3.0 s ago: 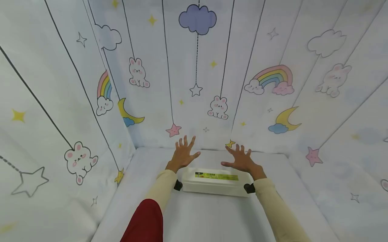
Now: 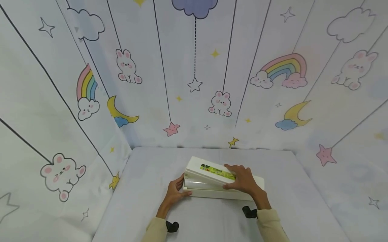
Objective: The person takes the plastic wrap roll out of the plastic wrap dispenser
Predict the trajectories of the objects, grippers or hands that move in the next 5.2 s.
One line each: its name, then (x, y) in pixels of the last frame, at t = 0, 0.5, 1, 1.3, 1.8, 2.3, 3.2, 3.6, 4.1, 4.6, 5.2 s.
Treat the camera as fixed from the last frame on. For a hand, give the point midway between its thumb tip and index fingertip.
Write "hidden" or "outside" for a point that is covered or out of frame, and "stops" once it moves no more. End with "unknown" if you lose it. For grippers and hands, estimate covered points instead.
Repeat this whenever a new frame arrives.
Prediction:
white dispenser lid with green label: (223, 175) (227, 172) (230, 172) (232, 172) (236, 172) (239, 172) (246, 173) (248, 174) (251, 175) (255, 176) (262, 178)
right hand: (225, 177) (228, 175) (231, 174) (233, 173) (236, 172) (239, 173) (246, 174) (248, 175) (251, 176) (255, 177) (261, 178)

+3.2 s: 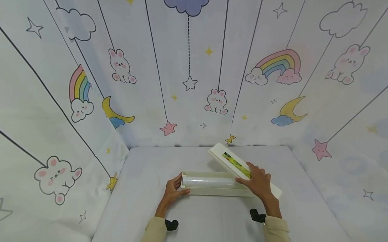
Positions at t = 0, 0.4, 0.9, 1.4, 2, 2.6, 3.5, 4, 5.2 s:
white dispenser lid with green label: (243, 170) (245, 171) (248, 172) (252, 173) (259, 174) (262, 174) (270, 177) (272, 178) (277, 181)
right hand: (243, 171) (245, 172) (248, 173) (252, 174) (258, 175) (262, 175) (269, 178) (271, 179) (277, 182)

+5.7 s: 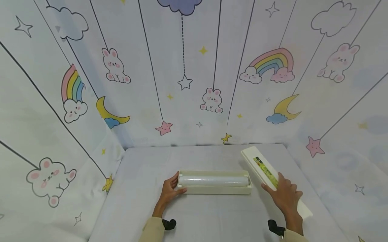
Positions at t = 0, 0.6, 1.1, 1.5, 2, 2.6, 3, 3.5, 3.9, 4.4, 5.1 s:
white dispenser lid with green label: (273, 179) (275, 182) (276, 185) (276, 187) (277, 190) (277, 193) (277, 194) (276, 195) stops
right hand: (273, 181) (273, 183) (274, 185) (275, 186) (276, 190) (276, 192) (275, 194) (274, 195) (274, 197) stops

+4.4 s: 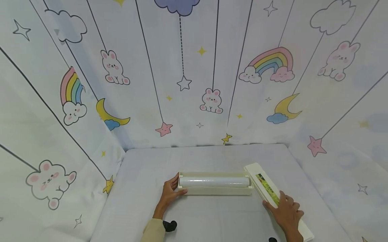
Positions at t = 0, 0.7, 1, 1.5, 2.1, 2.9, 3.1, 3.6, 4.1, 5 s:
right hand: (275, 199) (274, 200) (275, 200) (274, 197) (263, 172) (247, 172) (245, 173) (240, 177) (238, 182) (233, 184)

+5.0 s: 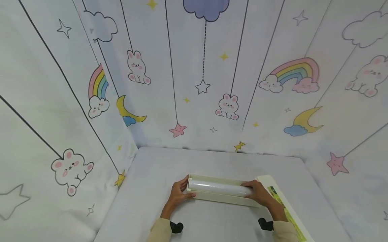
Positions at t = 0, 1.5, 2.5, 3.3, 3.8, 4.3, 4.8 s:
plastic wrap roll: (222, 189) (224, 184) (226, 173) (226, 170) (226, 168) stops
right hand: (244, 193) (247, 189) (249, 178) (248, 174) (249, 172) stops

